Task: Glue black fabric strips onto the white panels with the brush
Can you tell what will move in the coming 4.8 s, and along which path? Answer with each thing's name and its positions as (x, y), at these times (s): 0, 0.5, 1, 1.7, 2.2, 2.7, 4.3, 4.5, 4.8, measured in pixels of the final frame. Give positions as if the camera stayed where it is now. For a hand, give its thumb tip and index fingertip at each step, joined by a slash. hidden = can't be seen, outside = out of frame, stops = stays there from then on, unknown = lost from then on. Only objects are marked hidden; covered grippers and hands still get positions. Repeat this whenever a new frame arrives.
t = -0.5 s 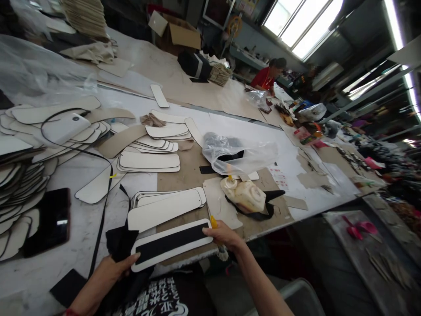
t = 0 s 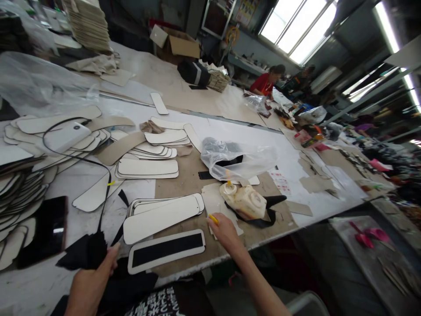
yellow-handled glue brush: (214, 219) (189, 206) (175, 210) (190, 219) (172, 228) (167, 215) hidden (141, 226) (128, 231)
bunch of black fabric strips: (89, 251) (118, 223) (121, 220) (123, 220) (125, 220) (123, 221) (100, 241) (87, 243) (87, 241)
white rounded panel: (161, 219) (163, 215) (168, 214) (169, 213) (169, 212) (169, 211) (158, 211) stops
left hand: (119, 249)/(117, 263) (141, 224)/(136, 246) (137, 225)/(135, 243) unknown
right hand: (208, 220)/(209, 224) (197, 193)/(187, 201) (174, 205)/(176, 208) (192, 218)/(184, 217) (175, 224)/(168, 225) (166, 210)/(168, 214) unknown

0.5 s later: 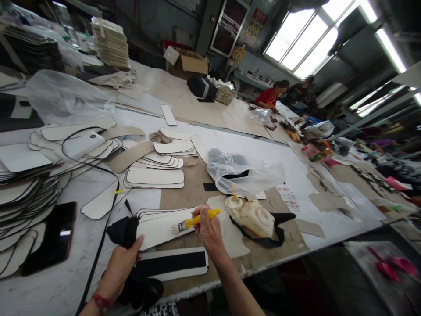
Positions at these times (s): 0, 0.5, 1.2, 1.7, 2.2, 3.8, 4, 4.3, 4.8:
yellow-handled glue brush: (195, 221) (181, 223) (195, 234) (177, 243) (172, 229) hidden (148, 239) (135, 244) (144, 240)
bunch of black fabric strips: (123, 233) (126, 230) (128, 230) (130, 230) (129, 232) (107, 253) (95, 254) (95, 251) (100, 255)
black fabric strip: hidden hidden hidden hidden hidden hidden hidden (114, 262) (125, 248)
right hand: (205, 208)/(194, 215) (180, 218)/(181, 220) (198, 233)/(189, 232) (180, 239)/(173, 239) (172, 223)/(173, 227) unknown

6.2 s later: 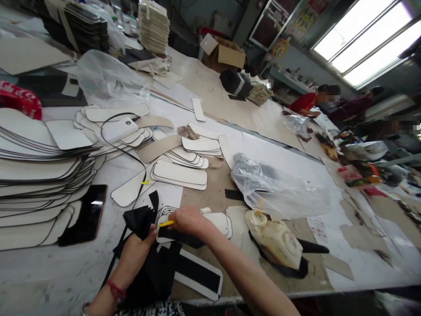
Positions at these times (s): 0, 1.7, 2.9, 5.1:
yellow-handled glue brush: (170, 223) (221, 219) (230, 223) (253, 273)
bunch of black fabric strips: hidden (139, 215) (142, 217) (130, 251)
white rounded panel: hidden (186, 225) (189, 227) (183, 269)
black fabric strip: (182, 237) (187, 225) (190, 227) (185, 272)
right hand: (169, 230)/(171, 226) (218, 222)/(224, 221) (233, 227)/(228, 223) (244, 274)/(232, 265)

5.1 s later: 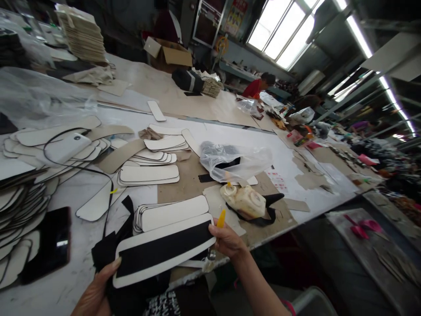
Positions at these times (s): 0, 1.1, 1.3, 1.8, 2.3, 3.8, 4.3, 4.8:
yellow-handled glue brush: (219, 226) (208, 230) (208, 230) (206, 228) (212, 231) hidden hidden (208, 222)
bunch of black fabric strips: (107, 255) (99, 252) (101, 252) (111, 250) (120, 249) hidden hidden (105, 243)
white rounded panel: (164, 249) (155, 251) (154, 251) (180, 231) (174, 243) hidden hidden (167, 230)
black fabric strip: (164, 249) (156, 251) (156, 251) (185, 235) (174, 243) hidden hidden (167, 230)
left hand: (123, 257)/(125, 249) (122, 273)/(120, 252) unknown
right hand: (210, 228)/(204, 229) (199, 232)/(202, 236) (199, 231)/(203, 236) (200, 228)/(200, 232) (204, 236)/(204, 240) unknown

